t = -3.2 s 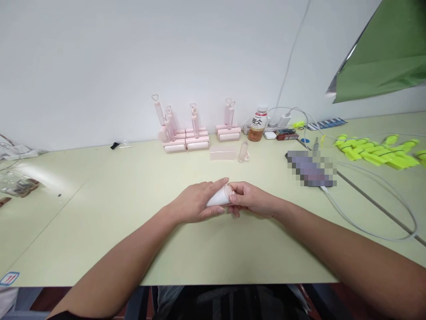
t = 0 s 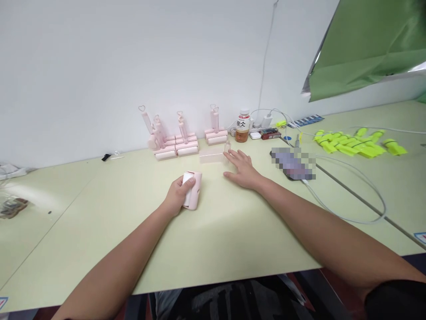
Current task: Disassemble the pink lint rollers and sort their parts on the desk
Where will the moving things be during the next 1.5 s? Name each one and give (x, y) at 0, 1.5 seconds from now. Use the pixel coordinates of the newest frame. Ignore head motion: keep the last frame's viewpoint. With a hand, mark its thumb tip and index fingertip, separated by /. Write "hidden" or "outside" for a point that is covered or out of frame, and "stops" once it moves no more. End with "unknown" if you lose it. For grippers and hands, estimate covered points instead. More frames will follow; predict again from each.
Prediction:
translucent pink roller handle: (227, 149) (212, 193)
right hand: (225, 173)/(223, 153) (220, 196)/(209, 192)

